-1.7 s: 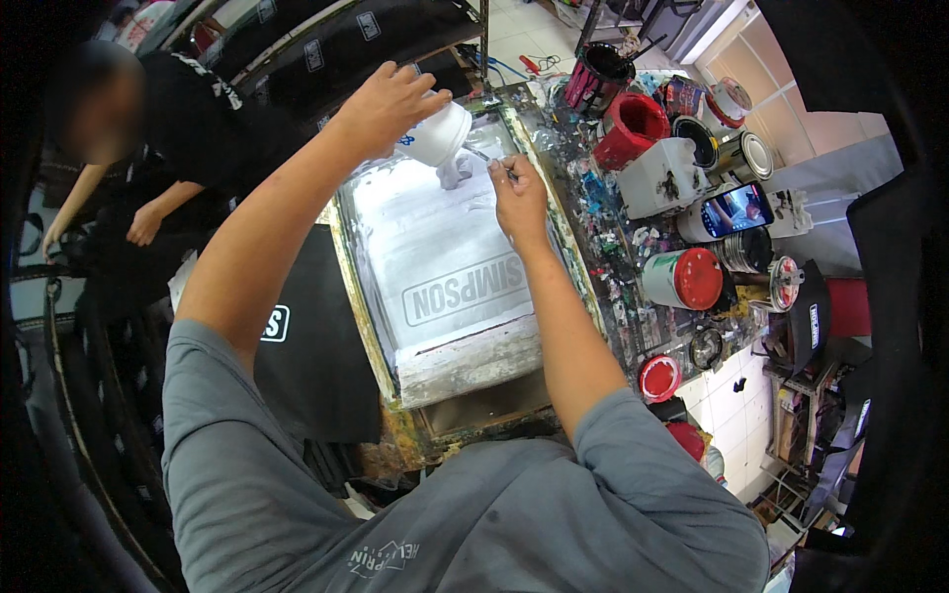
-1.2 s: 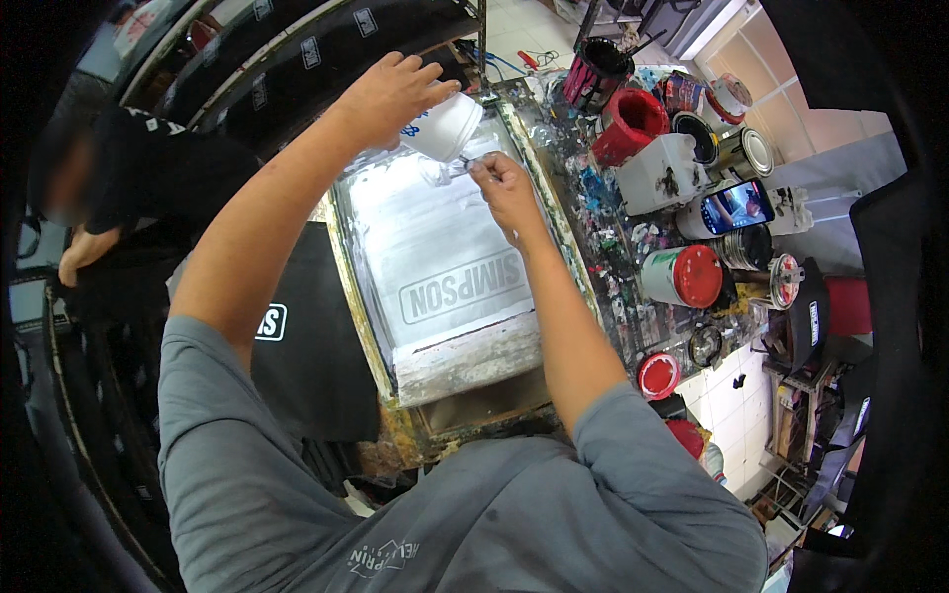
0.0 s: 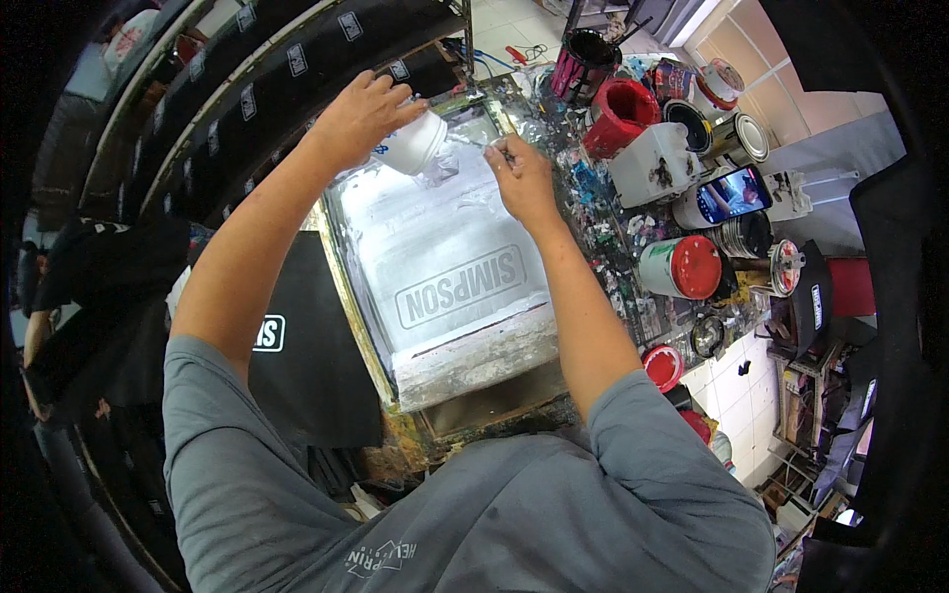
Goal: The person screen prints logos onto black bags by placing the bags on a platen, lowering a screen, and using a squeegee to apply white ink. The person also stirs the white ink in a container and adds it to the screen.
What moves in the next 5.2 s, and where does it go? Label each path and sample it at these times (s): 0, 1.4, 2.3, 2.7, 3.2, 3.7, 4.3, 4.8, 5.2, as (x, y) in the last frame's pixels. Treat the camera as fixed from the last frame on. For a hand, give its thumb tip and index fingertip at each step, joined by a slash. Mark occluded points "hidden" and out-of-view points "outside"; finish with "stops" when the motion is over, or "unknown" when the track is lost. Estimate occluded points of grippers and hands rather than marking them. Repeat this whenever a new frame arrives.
white ink tub: (411, 141) (374, 151) (402, 146) (400, 147) (396, 149) (402, 151) (368, 154) (371, 183) (330, 190)
metal ink spatula: (469, 145) (424, 173) (444, 174) (449, 169) (440, 182) (453, 176) (464, 171) (412, 178) (452, 173)
left hand: (371, 131)/(421, 102) (345, 140)/(384, 109) (362, 143)/(408, 110) (355, 148)/(406, 108) (354, 151)/(404, 108) (355, 169)/(408, 114) (339, 190)/(357, 121) (360, 216)/(348, 155) (358, 218)/(298, 191)
right hand: (485, 153)/(495, 154) (426, 180)/(433, 180) (449, 181)/(461, 188) (460, 180)/(469, 185) (459, 185)/(468, 194) (463, 186)/(473, 189) (491, 184)/(501, 190) (435, 183)/(432, 185) (473, 181)/(480, 185)

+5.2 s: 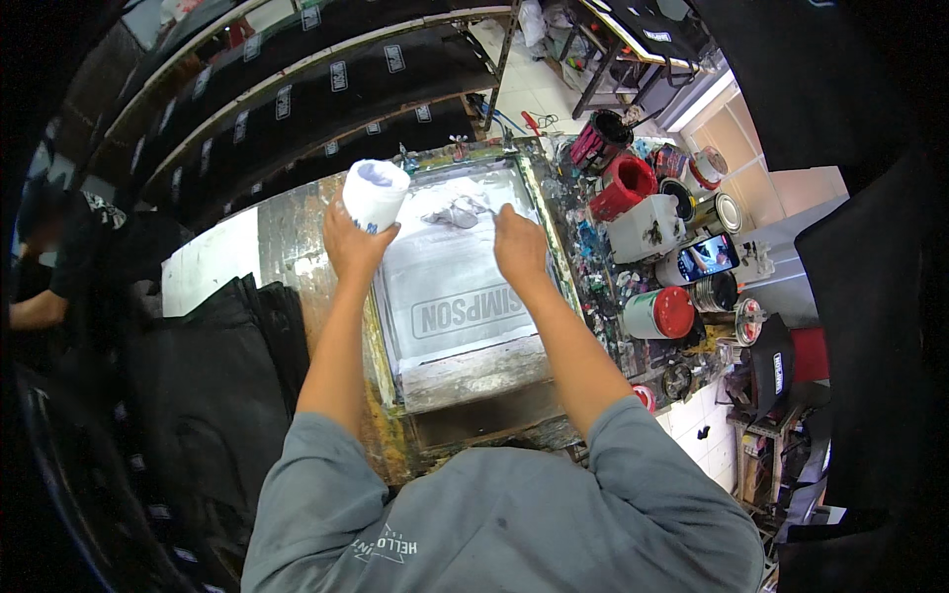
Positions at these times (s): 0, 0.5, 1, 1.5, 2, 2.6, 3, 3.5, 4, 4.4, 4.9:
white ink tub: (375, 197) (357, 328) (418, 355) (474, 323) (570, 388) (619, 452) (660, 367) (658, 356) (650, 357) stops
metal ink spatula: (483, 209) (512, 213) (535, 220) (561, 332) (605, 363) (642, 435) (679, 367) (676, 359) (670, 357) hidden hidden
red tub lid: (644, 397) (644, 397) (644, 397) (644, 397) (644, 397) (644, 397) (644, 397) (644, 397) (643, 398) (682, 413) (679, 352)
left hand: (393, 229)/(345, 190) (401, 355)/(332, 324) (444, 372)/(380, 336) (485, 350)/(440, 298) (564, 417)/(546, 351) (595, 486)/(606, 406) (512, 486)/(510, 448) (467, 462)/(463, 439) (455, 460)/(448, 441) (455, 445)/(448, 434) (457, 447)/(450, 434)
right hand: (499, 219)/(504, 224) (525, 233)/(529, 229) (557, 244)/(562, 242) (626, 372)/(630, 378) (637, 402)/(685, 341) (586, 473)/(627, 421) (640, 364)/(675, 362) (635, 367)/(684, 366) (617, 397)/(657, 401) (662, 418)/(707, 386) (667, 356)/(685, 320)

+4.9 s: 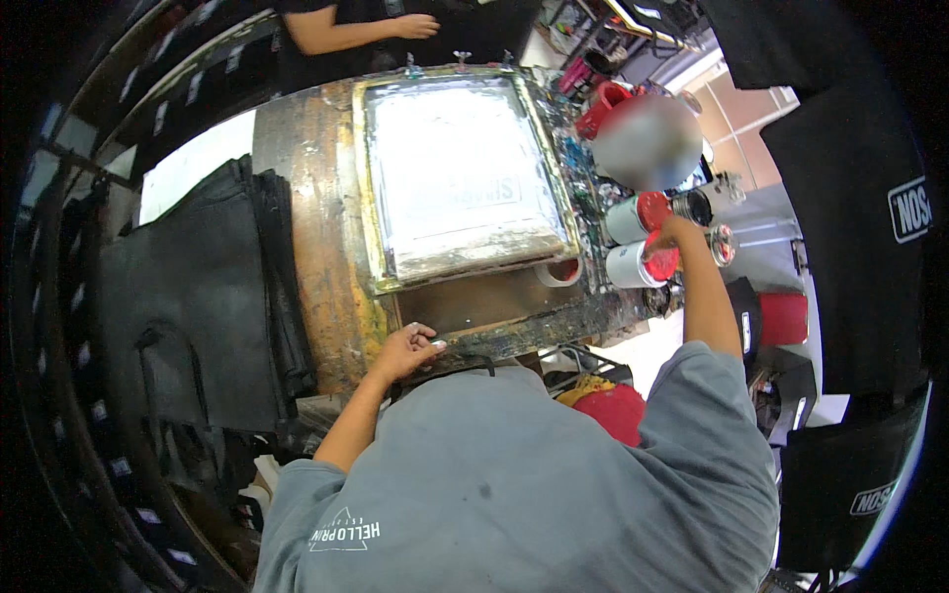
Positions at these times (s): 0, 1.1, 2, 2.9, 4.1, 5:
wooden squeegee: (477, 252) (473, 253) (482, 112) (470, 161) (463, 144) (493, 63)
screen printing frame: (460, 170) (463, 171) (458, 177) (459, 171) (457, 168) (482, 102)
left hand: (442, 346)/(433, 336) (382, 271)/(414, 276) (380, 289)/(407, 295) (372, 290)/(400, 309) (369, 283)/(408, 290) (523, 268)/(518, 227)
right hand: (649, 263)/(663, 236) (487, 270)/(475, 244) (503, 127)/(510, 108) (482, 182)/(471, 160) (470, 157)/(463, 146) (464, 68)/(507, 52)

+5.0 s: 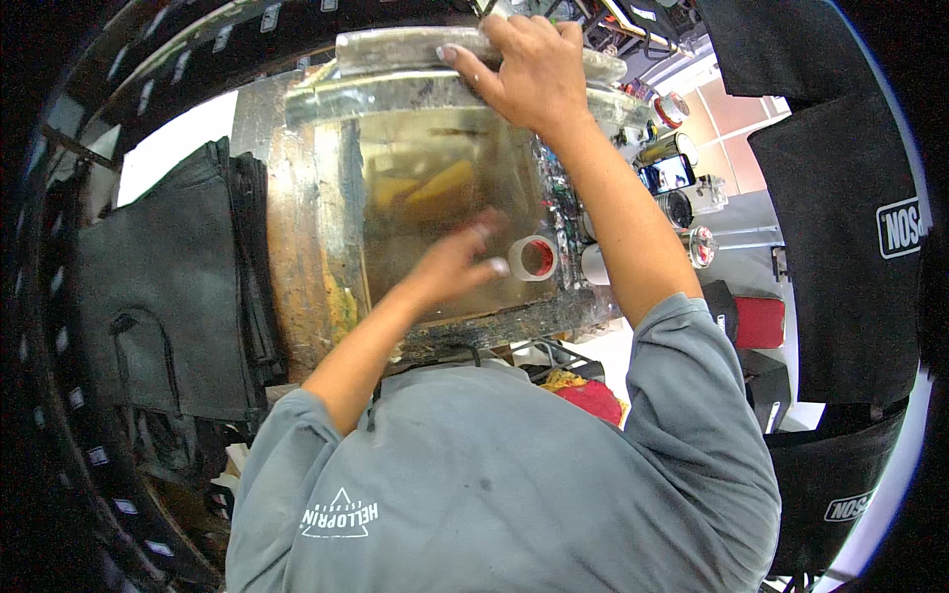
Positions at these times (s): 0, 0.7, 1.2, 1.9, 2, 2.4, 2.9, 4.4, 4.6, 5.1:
wooden squeegee: (477, 53) (481, 44) (476, 43) (497, 29) (494, 28) (485, 9) (489, 21) hidden hidden (458, 48)
screen printing frame: (467, 93) (454, 82) (451, 71) (469, 61) (464, 63) (464, 41) (465, 52) (400, 57) (380, 57) (443, 66)
tape roll with red core: (532, 258) (532, 258) (532, 258) (532, 258) (532, 258) (532, 258) (532, 258) (532, 258) (572, 313) (611, 302)
black tote bag: (166, 282) (166, 282) (166, 282) (181, 287) (169, 294) (166, 294) (145, 298) (423, 215) stops
left hand: (496, 263)/(494, 220) (524, 332)/(535, 303) (371, 334)/(360, 323) (149, 400)/(150, 401) (159, 448)/(162, 452) (252, 299)/(211, 298) (192, 308)/(185, 306) (508, 277)/(505, 226) (544, 346)/(570, 308) (595, 324)/(602, 307)
right hand: (449, 58)/(495, 43) (440, 54)/(487, 37) (458, 43)/(500, 28) (486, 26)/(517, 3) (486, 28)/(517, 4) (474, 9)/outside (458, 17)/(500, 3) outside/(496, 2) outside/(492, 10) (440, 13)/(480, 12)

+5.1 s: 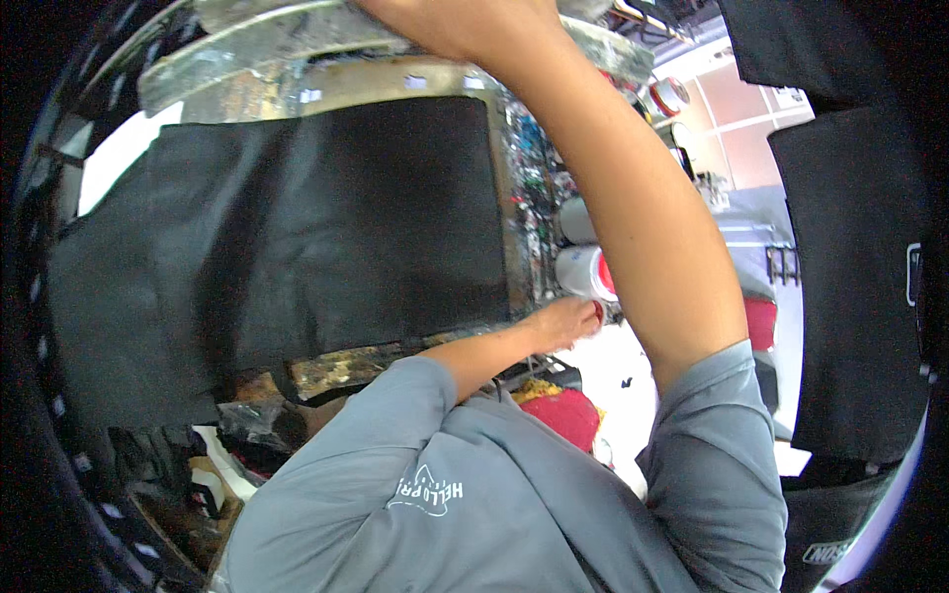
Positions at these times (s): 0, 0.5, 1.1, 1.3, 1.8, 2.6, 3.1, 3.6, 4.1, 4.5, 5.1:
wooden squeegee: (371, 7) outside outside outside outside (410, 157) (396, 103) (389, 102) (385, 135) (386, 189) (390, 233)
screen printing frame: (385, 39) (410, 10) (408, 19) (412, 11) (418, 14) (394, 157) stops
black tote bag: (334, 230) (343, 218) (376, 201) (379, 203) (388, 301) stops
left hand: (573, 337)/(582, 317) (421, 282)/(398, 222) (446, 263)/(419, 204) (449, 259)/(420, 202) (405, 211)/(368, 150) (262, 280)/(314, 279) (309, 226)/(293, 241) (352, 116)/(333, 101) (348, 150)/(328, 134) (347, 208)/(325, 192) (353, 256)/(332, 230)
right hand: outside outside outside outside outside (426, 173)/(414, 147) (405, 105)/(394, 95) (442, 114)/(442, 98) (443, 144)/(440, 126) (447, 190)/(441, 180) (449, 241)/(443, 223)

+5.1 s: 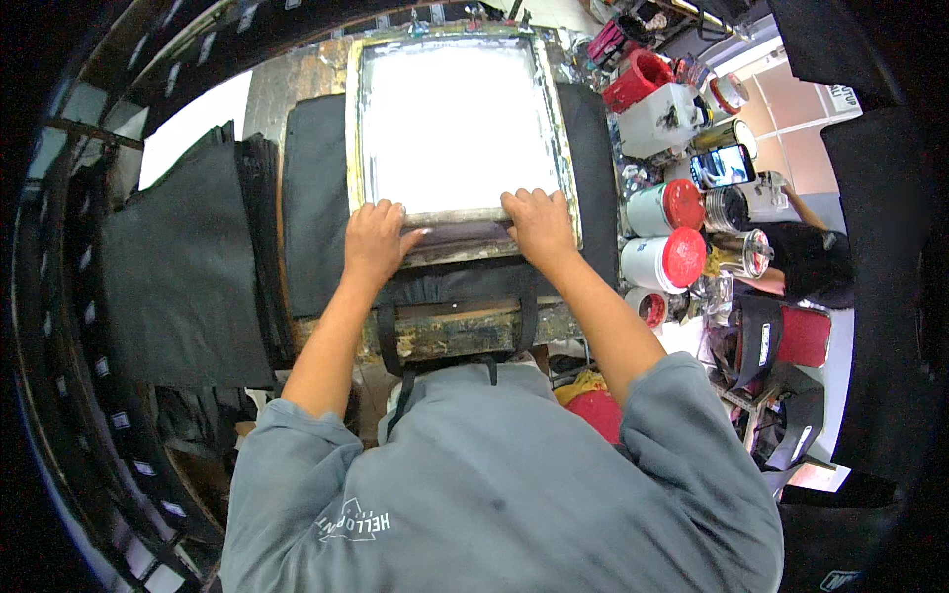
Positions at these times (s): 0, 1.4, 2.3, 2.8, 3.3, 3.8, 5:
wooden squeegee: (457, 216) (465, 208) outside outside outside outside outside
screen printing frame: (460, 145) (461, 137) (452, 42) (449, 33) (452, 36) (460, 29) (461, 31)
black tote bag: (452, 283) (452, 283) (450, 195) (320, 200) (231, 186) (221, 200) (221, 200)
black tote bag: (185, 270) (185, 270) (185, 270) (185, 270) (185, 270) (185, 270) (146, 285)
left hand: (420, 238)/(399, 212) (370, 264)/(325, 223) (315, 265)/(292, 262) (155, 220)/(150, 197) (309, 247)/(301, 254) (411, 368)/(402, 373) (204, 286)/(204, 292)
right hand: (514, 227)/(510, 209) (495, 221)/(484, 178) outside outside outside outside outside

